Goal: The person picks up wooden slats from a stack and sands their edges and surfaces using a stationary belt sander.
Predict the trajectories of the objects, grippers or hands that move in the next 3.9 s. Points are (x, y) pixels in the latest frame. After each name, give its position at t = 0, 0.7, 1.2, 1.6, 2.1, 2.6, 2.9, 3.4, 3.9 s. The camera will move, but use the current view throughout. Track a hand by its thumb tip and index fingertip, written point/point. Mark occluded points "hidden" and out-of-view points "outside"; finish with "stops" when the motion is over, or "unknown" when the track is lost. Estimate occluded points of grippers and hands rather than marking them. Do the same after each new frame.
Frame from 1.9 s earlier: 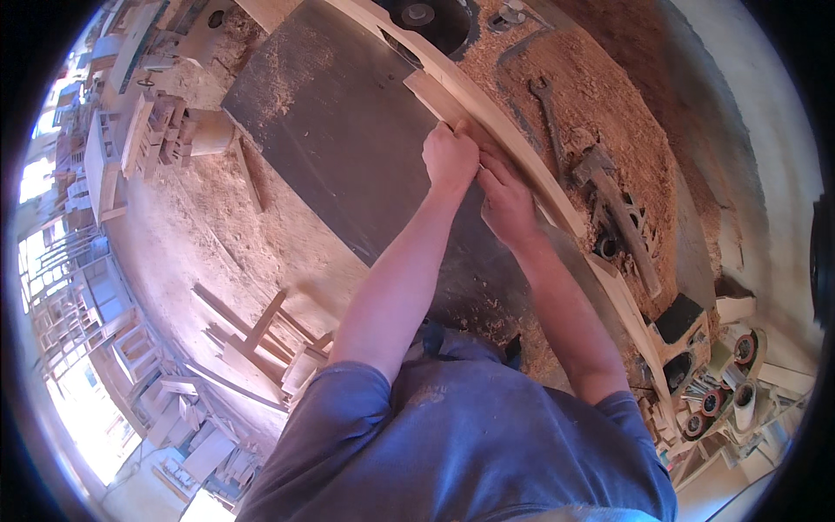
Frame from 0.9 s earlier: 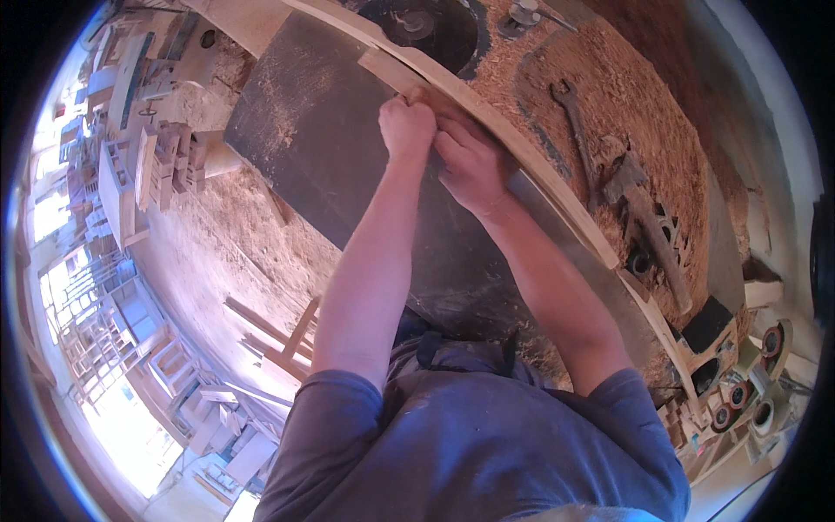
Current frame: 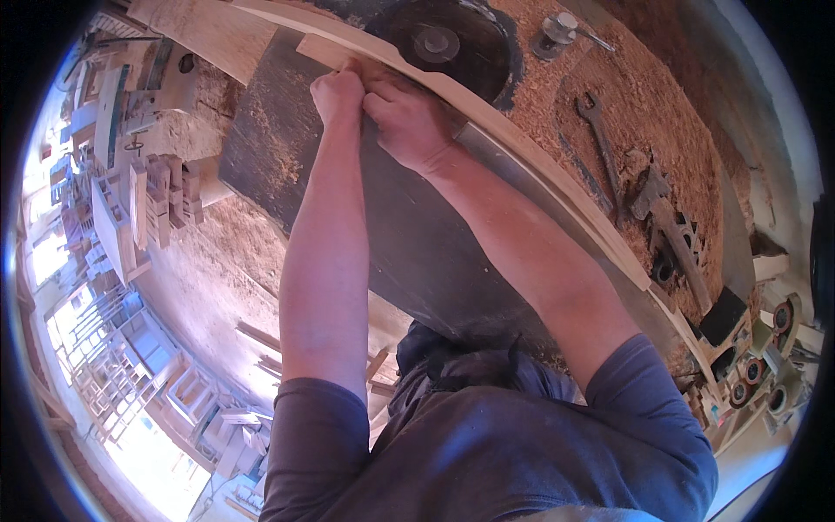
wooden slat with tenon ends: (380, 76) (328, 72) (313, 251) (328, 382) (361, 429) (399, 440) (396, 421) (401, 448) (401, 448)
left hand: (350, 59)/(346, 78) (313, 50)/(301, 54) (282, 263)/(276, 226) (306, 397)/(293, 375) (348, 436)/(337, 427) (388, 443)/(386, 439) (395, 424)/(395, 420) (411, 464)/(407, 467) (462, 478)/(465, 478)
right hand: (377, 113)/(367, 106) (334, 188)/(318, 173) (442, 342)/(429, 338) (451, 405)/(442, 391) (412, 429)/(405, 420) (433, 400)/(429, 394) (442, 388)/(437, 382) (441, 393)/(437, 386) (442, 399)/(438, 392)

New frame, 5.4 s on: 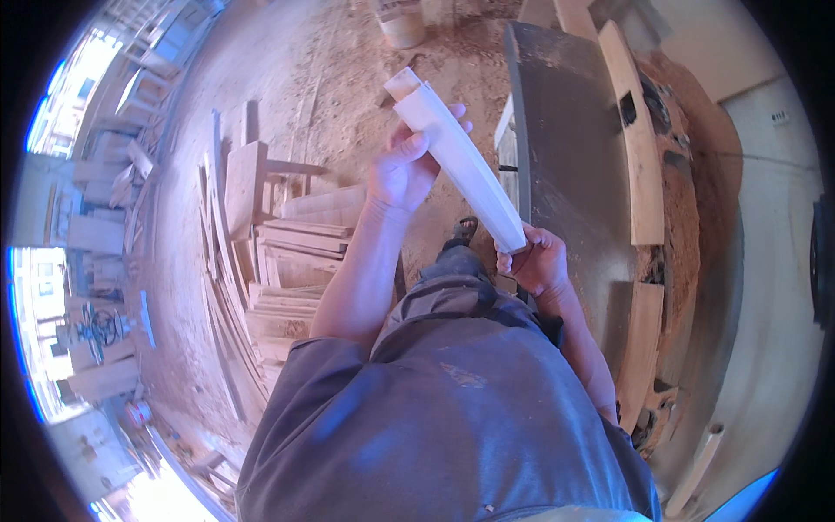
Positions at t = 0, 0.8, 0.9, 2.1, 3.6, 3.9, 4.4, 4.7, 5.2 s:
wooden slat with tenon ends: (459, 161) (526, 146) (528, 144) (628, 188) (619, 126) (617, 113) (614, 94) (612, 84) (597, 56)
left hand: (416, 132)/(436, 96) (515, 102)/(502, 90) (517, 102)/(500, 90) (623, 192)/(611, 180) (612, 121)/(607, 119) (610, 107)/(604, 106) (607, 91)/(602, 91) (605, 80)/(600, 80) (565, 62)/(550, 57)
right hand: (529, 229)/(499, 223) (535, 197)/(539, 172) (536, 197)/(540, 172) (613, 218)/(617, 202) (612, 139)/(613, 133) (611, 119)/(613, 116) (608, 101)/(609, 98) (603, 92)/(603, 86) (588, 71)/(597, 61)

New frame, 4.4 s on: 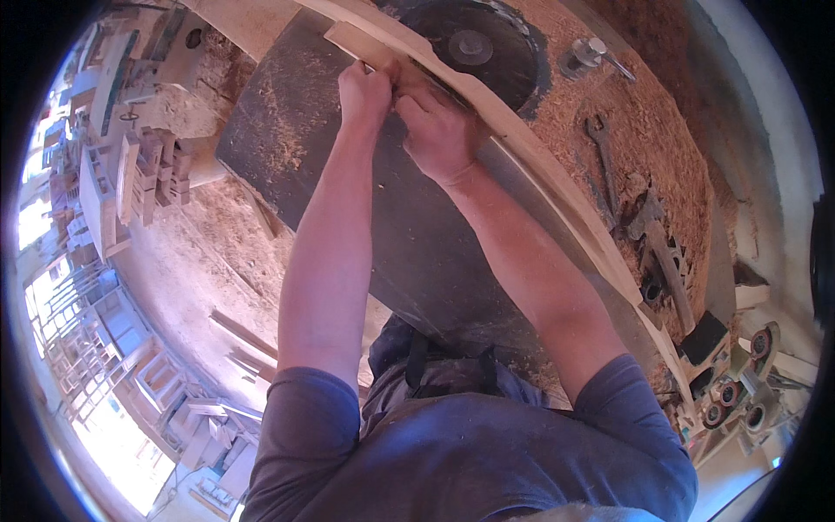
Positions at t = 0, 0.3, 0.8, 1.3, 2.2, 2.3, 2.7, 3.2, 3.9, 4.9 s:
wooden slat with tenon ends: (404, 73) (384, 52) (319, 41) (346, 343) (377, 444) (374, 442) (378, 455) (378, 455) (378, 455) hidden
wooden slat with tenon ends: hidden hidden hidden hidden (421, 510) (421, 510) (421, 510) (426, 503) (413, 502) outside
left hand: (393, 64)/(389, 65) (374, 45)/(369, 45) (304, 130)/(291, 126) (370, 317)/(360, 313) (369, 434)/(372, 445) (370, 431)/(375, 441) (407, 470)/(406, 484) (413, 472)/(414, 481) (390, 481)/(386, 478) (316, 488)/(302, 470)
right hand: (409, 113)/(404, 112) (389, 92)/(377, 89) (341, 72)/(332, 42) (393, 366)/(364, 351) (437, 408)/(412, 406) (442, 405)/(418, 400) (456, 401)/(435, 397) (460, 404)/(441, 399) (459, 414)/(441, 408) (433, 475)/(417, 458)

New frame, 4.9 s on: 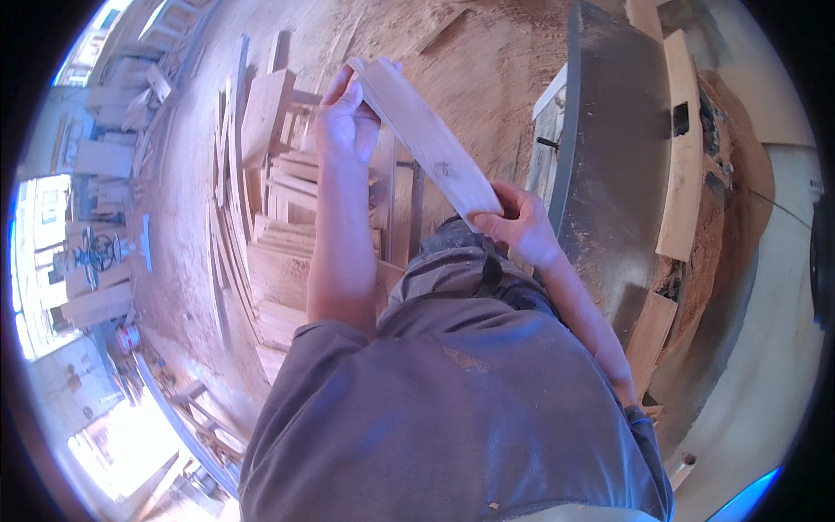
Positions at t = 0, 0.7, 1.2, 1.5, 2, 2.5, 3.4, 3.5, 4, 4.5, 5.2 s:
wooden slat with tenon ends: (428, 141) (590, 105) (635, 122) (664, 179) (674, 190) (674, 156) (671, 116) (671, 111) (669, 88) (651, 74) (471, 94)
left hand: (352, 73)/(366, 57) (541, 49)/(540, 54) (622, 112)/(617, 112) (657, 190)/(649, 186) (662, 191)/(652, 189) (663, 152)/(654, 153) (664, 105)/(653, 106) (664, 100)/(654, 100) (665, 79)/(656, 81) (657, 65)/(650, 61) (487, 81)/(469, 81)
right hand: (479, 218)/(480, 190) (601, 189)/(615, 170) (623, 195)/(640, 186) (644, 235)/(660, 226) (654, 220)/(660, 206) (657, 175)/(665, 166) (665, 124)/(670, 115) (664, 119)/(669, 110) (664, 91)/(664, 84) (636, 79)/(638, 70) (547, 207)/(546, 202)

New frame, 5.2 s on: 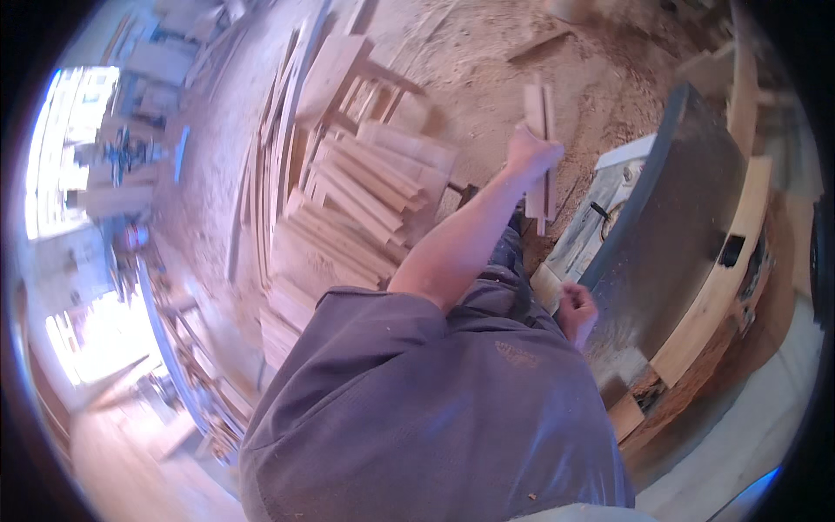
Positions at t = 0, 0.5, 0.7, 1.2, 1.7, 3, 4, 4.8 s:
wooden slat with tenon ends: (540, 151) (368, 186) (362, 193) (371, 193) (371, 193) (364, 178) stops
wooden slat with dark knot: hidden hidden hidden hidden hidden (303, 324) (310, 322) (321, 332)
left hand: (561, 148)/(542, 136) (375, 162)/(346, 172) (368, 177)/(331, 186) (368, 212)/(341, 209) (368, 209)/(336, 217) (374, 187)/(362, 191) (300, 315)/(293, 319) (291, 313)/(282, 312)
right hand: (569, 291)/(570, 285) (550, 258)/(547, 247) (529, 262)/(524, 250) (524, 284)/(518, 270) (490, 244)/(487, 230) (412, 215)/(419, 194) (491, 254)/(492, 238) (511, 272)/(511, 257)

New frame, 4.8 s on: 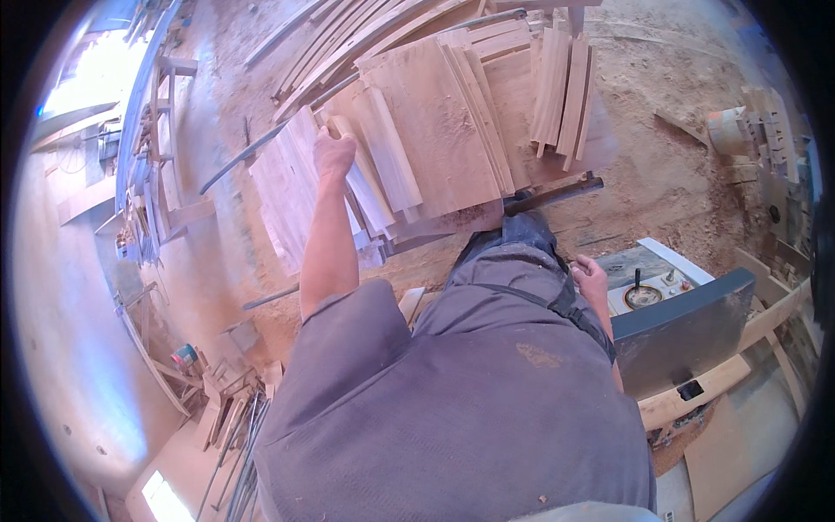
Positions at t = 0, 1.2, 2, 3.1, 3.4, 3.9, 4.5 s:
wooden slat with dark knot: (357, 176) (674, 244) (650, 362) (646, 393) (657, 389) (665, 385) (681, 380)
left hand: (344, 133)/(329, 125) (706, 150)/(715, 164) (647, 369)/(648, 358) (649, 389)/(646, 378) (660, 384)/(657, 373) (670, 379)/(667, 368) (686, 373)/(683, 363)
right hand: (573, 269)/(577, 256) (623, 306)/(636, 287) (609, 379)/(616, 387) (630, 394)/(641, 396) (642, 391)/(652, 392) (655, 387)/(662, 388) (674, 380)/(678, 382)

